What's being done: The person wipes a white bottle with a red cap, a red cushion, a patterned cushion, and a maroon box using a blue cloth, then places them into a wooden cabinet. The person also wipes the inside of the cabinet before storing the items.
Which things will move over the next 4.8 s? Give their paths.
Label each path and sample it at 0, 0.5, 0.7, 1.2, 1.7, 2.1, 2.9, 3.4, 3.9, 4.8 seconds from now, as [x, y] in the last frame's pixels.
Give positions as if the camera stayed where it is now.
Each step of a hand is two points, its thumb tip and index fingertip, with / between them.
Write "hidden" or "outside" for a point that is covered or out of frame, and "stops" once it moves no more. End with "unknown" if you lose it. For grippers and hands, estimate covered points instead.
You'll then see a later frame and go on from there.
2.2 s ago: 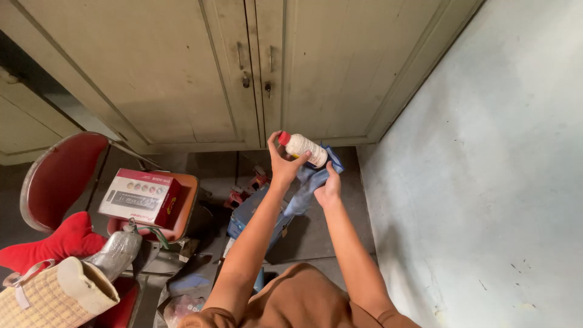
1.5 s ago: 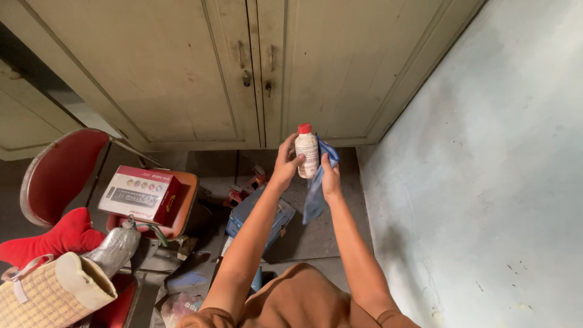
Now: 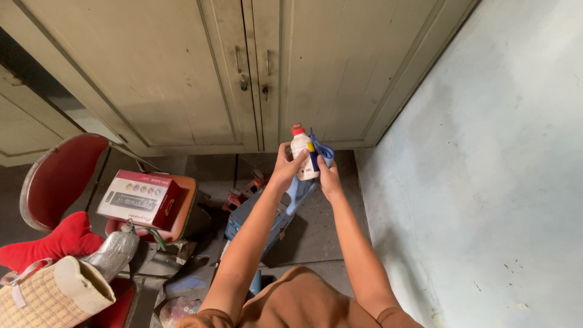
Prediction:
white bottle with red cap: [304, 154] [305, 151] [307, 153] [301, 152] [303, 160] [292, 149] [244, 133] [237, 138] [234, 128] [248, 70]
blue cloth: [310, 175] [323, 170] [325, 161] [324, 165] [318, 170] [309, 163] [264, 156] [248, 167] [261, 154] [268, 97]
left hand: [308, 149]/[296, 143] [310, 160]/[294, 137] [314, 160]/[292, 138] [315, 161]/[284, 130] [312, 166]/[298, 139] [301, 154]/[281, 128] [252, 137]/[235, 111] [240, 139]/[226, 114] [238, 124]/[224, 103] [258, 71]/[240, 45]
right hand: [317, 156]/[318, 152] [326, 162]/[315, 159] [331, 158]/[327, 156] [317, 169]/[316, 155] [323, 163]/[313, 163] [312, 156]/[314, 152] [270, 141]/[262, 141] [265, 145]/[256, 142] [263, 132]/[266, 136] [267, 80]/[268, 74]

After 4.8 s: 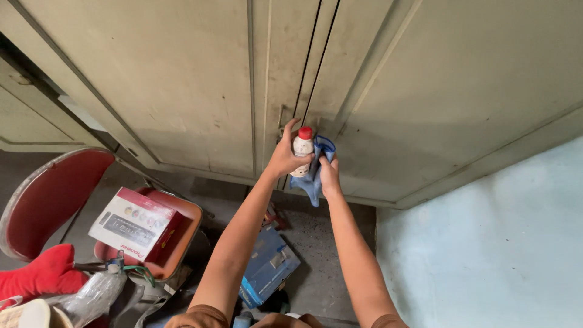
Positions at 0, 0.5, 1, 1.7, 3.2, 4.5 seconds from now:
white bottle with red cap: [302, 151] [307, 150] [307, 171] [309, 283] outside [505, 93]
blue cloth: [315, 171] [317, 172] [317, 189] [328, 272] outside [479, 155]
pale green cabinet door: [424, 105] [421, 103] [439, 118] [464, 193] outside outside
left hand: [315, 157]/[299, 118] [319, 156]/[306, 123] [321, 176]/[306, 132] [329, 281]/[324, 225] outside [504, 104]/[504, 65]
right hand: [318, 152]/[320, 144] [319, 152]/[317, 142] [320, 170]/[323, 159] [336, 253]/[350, 231] outside [485, 105]/[514, 86]

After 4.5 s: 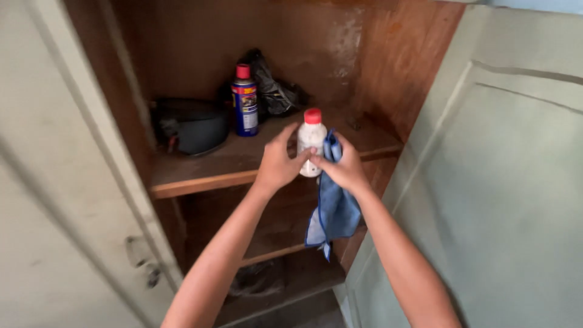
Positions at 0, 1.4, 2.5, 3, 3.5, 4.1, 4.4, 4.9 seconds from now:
white bottle with red cap: [312, 143] [303, 98] [290, 103] [290, 103] hidden hidden hidden hidden
blue cloth: [333, 200] [335, 157] outside outside outside outside outside outside
left hand: [317, 152]/[301, 124] [299, 108]/[295, 77] [236, 302]/[240, 256] outside outside outside outside outside
right hand: [308, 157]/[324, 135] [299, 112]/[311, 94] [263, 276]/[287, 236] outside outside outside outside outside

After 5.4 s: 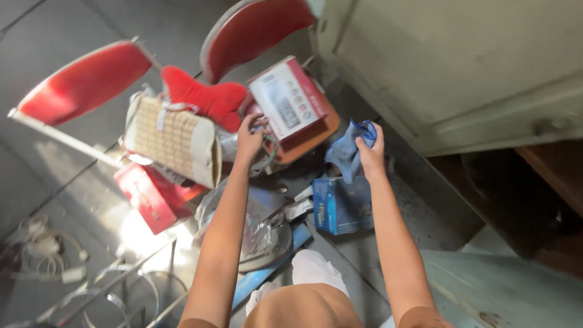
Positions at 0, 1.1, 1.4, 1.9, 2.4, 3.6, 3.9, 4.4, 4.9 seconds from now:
blue cloth: [351, 149] [268, 151] [267, 155] [266, 156] [264, 140] [254, 133] [275, 159] [300, 204] [300, 227]
red bone-shaped cushion: [206, 97] [206, 97] [206, 97] [206, 97] [206, 97] [212, 88] [235, 110] [247, 174] [257, 221]
left hand: [260, 132]/[263, 113] [242, 163]/[239, 157] [246, 154]/[239, 153] [246, 163]/[243, 164] [256, 165]/[258, 164] [232, 92]/[200, 93] [259, 118]/[217, 98] [245, 200]/[222, 155] [252, 252]/[234, 190]
right hand: [357, 138]/[369, 122] [265, 144]/[268, 139] [266, 149]/[268, 148] [266, 149]/[268, 147] [259, 120]/[263, 113] [240, 115]/[239, 101] [263, 156]/[259, 141] [312, 170]/[328, 157] [296, 185]/[304, 178]

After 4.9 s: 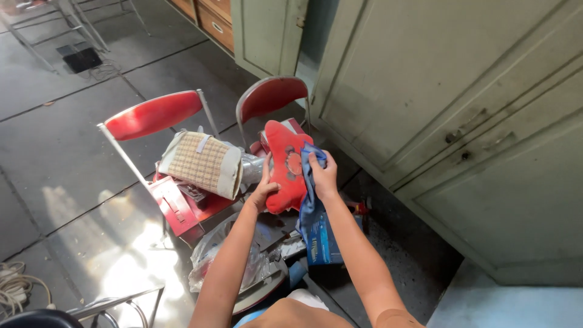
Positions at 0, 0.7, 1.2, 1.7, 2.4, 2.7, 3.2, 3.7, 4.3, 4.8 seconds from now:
blue cloth: [311, 187] [241, 195] [218, 168] [229, 203] [210, 172] [227, 196] [210, 184] [197, 165] [216, 195] [234, 171]
red bone-shaped cushion: [287, 167] [223, 186] [218, 194] [199, 189] [211, 188] [206, 181] [211, 187] [217, 195] [201, 187] [219, 188]
left hand: [283, 188]/[271, 151] [224, 210]/[198, 180] [226, 218]/[192, 193] [207, 207]/[177, 197] [213, 209]/[188, 185] [210, 197]/[185, 182] [215, 210]/[191, 185] [218, 215]/[193, 187] [206, 209]/[178, 188] [205, 199]/[191, 177]
right hand: [309, 152]/[313, 150] [236, 192]/[231, 177] [224, 165]/[214, 162] [237, 204]/[217, 204] [223, 179]/[208, 165] [227, 207]/[209, 193] [218, 183]/[212, 180] [203, 164]/[190, 150] [222, 201]/[215, 186] [236, 170]/[240, 165]

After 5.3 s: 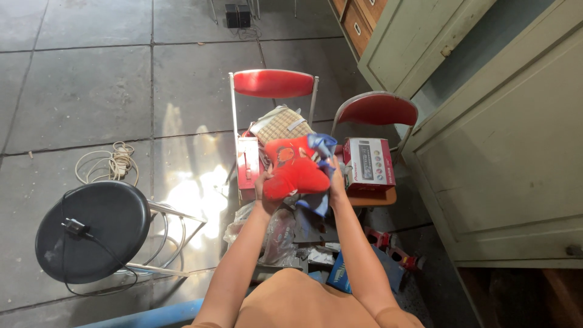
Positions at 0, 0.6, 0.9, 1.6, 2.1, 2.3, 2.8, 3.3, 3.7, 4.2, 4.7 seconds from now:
blue cloth: [320, 164] [314, 176] [308, 158] [319, 148] [300, 169] [314, 163] [304, 162] [339, 171] [328, 166] [322, 162] [307, 170]
red bone-shaped cushion: [295, 169] [265, 152] [291, 151] [298, 144] [295, 164] [294, 166] [278, 158] [301, 156] [309, 160] [303, 164] [291, 153]
left hand: [277, 171]/[266, 148] [284, 167]/[245, 149] [301, 177]/[281, 142] [290, 181]/[299, 145] [292, 186]/[282, 151] [287, 188]/[276, 152] [281, 178]/[260, 152] [282, 170]/[280, 146] [300, 171]/[299, 146] [302, 155]/[303, 143] [296, 157]/[277, 137]
right hand: [323, 157]/[316, 155] [316, 159]/[335, 159] [310, 166]/[315, 148] [326, 149]/[340, 133] [309, 174]/[308, 161] [316, 164]/[321, 153] [313, 168]/[312, 156] [325, 158]/[325, 148] [322, 161]/[333, 150] [329, 156]/[320, 139] [320, 184]/[310, 164]

